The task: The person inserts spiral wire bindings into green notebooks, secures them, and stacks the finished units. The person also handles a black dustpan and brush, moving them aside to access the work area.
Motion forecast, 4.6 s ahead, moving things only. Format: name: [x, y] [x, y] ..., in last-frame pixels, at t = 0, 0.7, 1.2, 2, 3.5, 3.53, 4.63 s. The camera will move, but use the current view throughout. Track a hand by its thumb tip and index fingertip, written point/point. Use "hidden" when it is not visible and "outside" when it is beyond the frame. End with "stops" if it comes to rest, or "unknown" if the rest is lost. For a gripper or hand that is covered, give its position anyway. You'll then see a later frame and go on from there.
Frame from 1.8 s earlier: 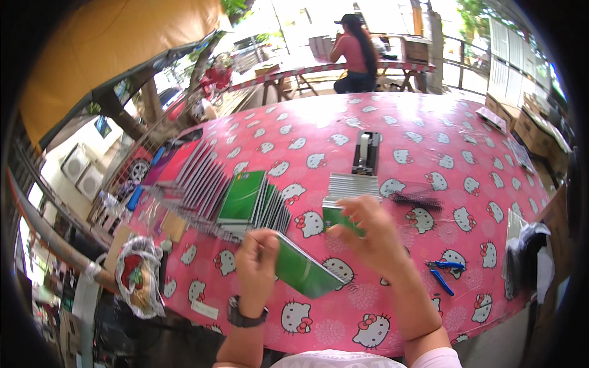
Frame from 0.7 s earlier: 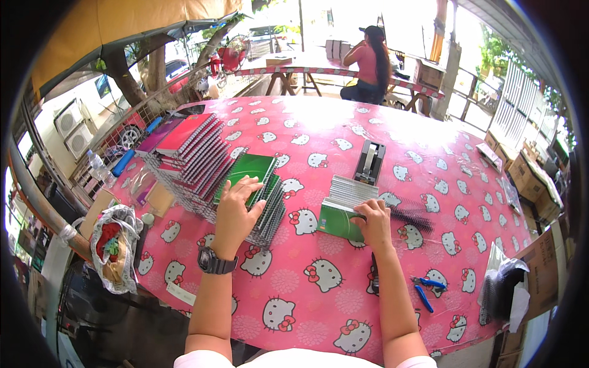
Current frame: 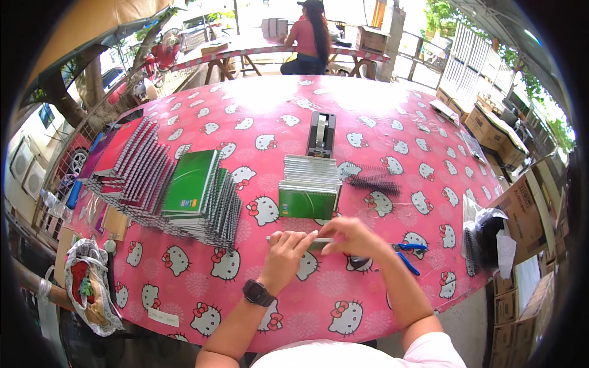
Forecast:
green spiral notebook: [311, 243] [306, 242] [307, 242] [294, 242] [307, 248] stops
black spiral wire coil: hidden [384, 175] [353, 232] [348, 237] [326, 247] [326, 247] [321, 246]
left hand: [301, 247]/[315, 230] [310, 248]/[319, 235] [314, 242]/[317, 233] [333, 248]/[329, 240] [318, 250]/[314, 241] [318, 250]/[314, 242] [313, 249]/[305, 242]
right hand: [327, 237]/[327, 225] [388, 180]/[389, 179] [343, 238]/[341, 229] [354, 234]/[348, 218] [325, 251]/[327, 241] [325, 251]/[327, 240] [322, 244]/[317, 229]

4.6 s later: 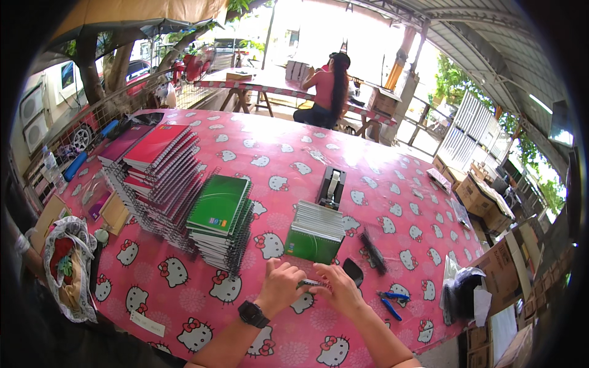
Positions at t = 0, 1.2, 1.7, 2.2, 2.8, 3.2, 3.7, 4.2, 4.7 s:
green spiral notebook: [302, 283] [303, 292] [301, 292] [303, 293] [305, 291] [308, 288] [312, 293] [308, 286] [309, 287]
black curved rubber pad: [353, 271] [345, 279] [337, 292] [329, 283] [321, 278] [337, 280] [338, 268] stops
black spiral wire coil: [318, 284] [337, 298] [336, 311] [333, 305] [333, 300] [334, 293] [323, 288] [321, 284] [328, 286]
left hand: [308, 287]/[302, 280] [308, 296]/[303, 287] [308, 301]/[301, 291] [309, 297]/[306, 283] [307, 295]/[299, 286] [306, 289]/[307, 280] [314, 290]/[312, 283] [311, 286]/[308, 278] [310, 285]/[306, 279]
right hand: [319, 283]/[317, 269] [340, 302]/[341, 267] [349, 302]/[331, 294] [341, 290]/[324, 286] [334, 287]/[317, 282] [341, 294]/[340, 273] [320, 290]/[323, 282] [321, 288]/[318, 278] [319, 287]/[319, 278]

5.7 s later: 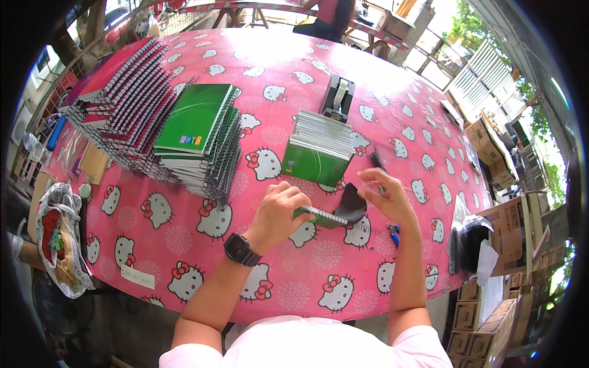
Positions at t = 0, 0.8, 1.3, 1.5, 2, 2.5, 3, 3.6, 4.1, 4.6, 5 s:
green spiral notebook: [318, 217] [314, 221] [313, 220] [315, 221] [317, 219] [324, 220] [327, 231] [188, 105] [192, 122] stops
green spiral notebook: hidden hidden hidden hidden hidden hidden hidden [340, 163] [340, 163] [319, 160] [338, 165]
black curved rubber pad: [351, 205] [330, 205] [319, 196] [310, 200] [317, 194] [377, 204] stops
black spiral wire coil: [341, 221] [328, 227] [321, 217] [322, 220] [322, 215] [333, 208] [322, 208] [215, 117] [210, 131] hidden hidden
left hand: [308, 218]/[305, 208] [312, 219]/[306, 184] [306, 217]/[292, 201] [306, 217]/[292, 201] [304, 212]/[294, 200] [322, 211]/[314, 202] [325, 216]/[315, 210] [166, 128]/[159, 117] [146, 132]/[163, 124] [117, 179]/[105, 153] [298, 185]/[301, 156]
right hand: [350, 204]/[349, 174] [335, 213]/[326, 207] [329, 200]/[314, 197] [318, 200]/[310, 197] [324, 198]/[317, 185] [328, 216]/[335, 194] [321, 214]/[326, 200] [229, 68]/[232, 65] [229, 83]/[220, 98] [303, 146]/[306, 133] [312, 169]/[317, 163]

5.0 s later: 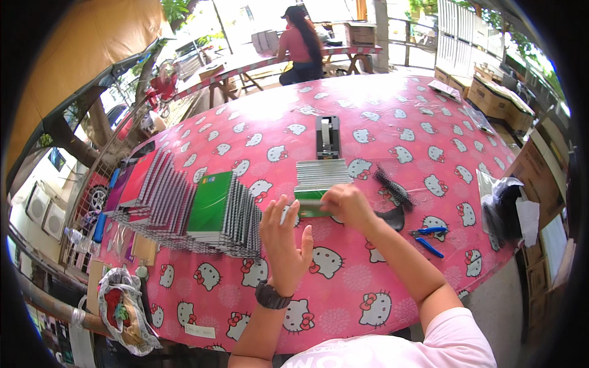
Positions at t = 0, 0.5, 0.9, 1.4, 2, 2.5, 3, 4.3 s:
green spiral notebook: [308, 208] [334, 230] [334, 229] [331, 228] [329, 231] [316, 235] [319, 242] [319, 245]
black curved rubber pad: [392, 218] [392, 218] [392, 218] [392, 218] [392, 218] [392, 218] [384, 222] [354, 241]
black spiral wire coil: hidden hidden [408, 176] [368, 216] [364, 226] [364, 233] [370, 244] [353, 255]
left hand: [308, 228]/[299, 205] [318, 237]/[333, 222] [320, 239]/[334, 225] [334, 232]/[334, 222] [336, 233]/[338, 227] [349, 238]/[349, 229] [354, 241]/[350, 238] [325, 247]/[299, 217]
right hand: [326, 208]/[329, 202] [392, 186]/[395, 177] [412, 177]/[412, 172] [363, 221]/[357, 211] [362, 227]/[357, 222] [359, 238]/[360, 229] [376, 232]/[394, 211] [357, 245]/[348, 241]

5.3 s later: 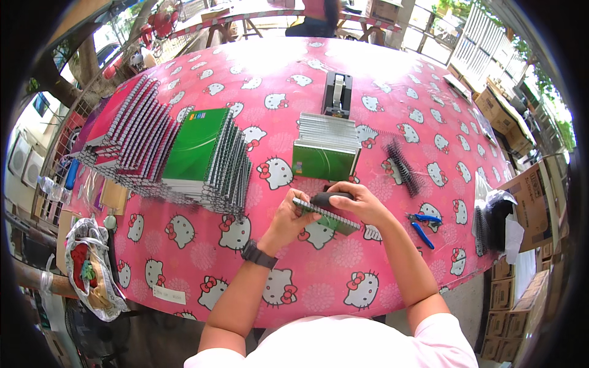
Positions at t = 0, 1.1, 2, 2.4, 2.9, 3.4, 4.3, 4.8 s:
green spiral notebook: [327, 218] [351, 220] [341, 219] [335, 227] [329, 227] [183, 143] [188, 143] [188, 143]
green spiral notebook: [323, 163] [323, 163] [323, 163] [323, 163] [323, 163] [318, 163] [316, 209] [317, 209]
black curved rubber pad: [329, 200] [367, 190] hidden hidden [363, 207] stops
black spiral wire coil: [329, 214] [354, 210] [338, 192] [337, 201] [319, 204] [208, 140] [203, 147] hidden
left hand: [319, 216]/[306, 202] [343, 212]/[333, 195] [333, 198]/[332, 189] [336, 207]/[335, 197] [325, 205]/[314, 192] [165, 170]/[152, 157] [304, 213]/[323, 195] [315, 211]/[325, 198]
right hand: [335, 199]/[324, 197] [366, 205]/[369, 193] [347, 202]/[350, 187] [332, 211]/[348, 200] [326, 212]/[332, 198] [330, 161]/[333, 147] [370, 167]/[376, 154] [397, 170]/[401, 167]

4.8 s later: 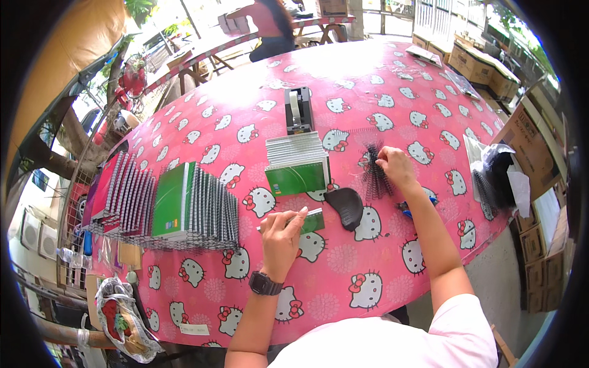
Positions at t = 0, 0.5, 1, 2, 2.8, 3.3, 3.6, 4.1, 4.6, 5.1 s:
green spiral notebook: [300, 223] [303, 223] [304, 225] [294, 232] [301, 240] [299, 234] [311, 230] [314, 230] [311, 234] [306, 234]
black curved rubber pad: [346, 206] [346, 206] [346, 206] [341, 209] [336, 222] [321, 214] [314, 218] [301, 211] hidden hidden
black spiral wire coil: [375, 160] [350, 201] [344, 208] [335, 223] [344, 245] [320, 233] [317, 227] [314, 224] [308, 214] [299, 220]
left hand: [301, 225]/[306, 211] [310, 221]/[308, 212] [311, 223]/[310, 215] [321, 233]/[310, 220] [317, 243]/[307, 229] [304, 231]/[268, 206] [307, 234]/[288, 223] [311, 233]/[291, 225] [307, 223]/[291, 215] [298, 225]/[290, 220]
right hand: [379, 161]/[382, 156] [341, 210]/[335, 201] [340, 214]/[335, 207] [352, 227]/[333, 200] [334, 228]/[324, 222] [326, 219]/[316, 213] [317, 218]/[313, 212] [304, 221]/[303, 210] [297, 225]/[295, 202] [292, 229]/[299, 212]

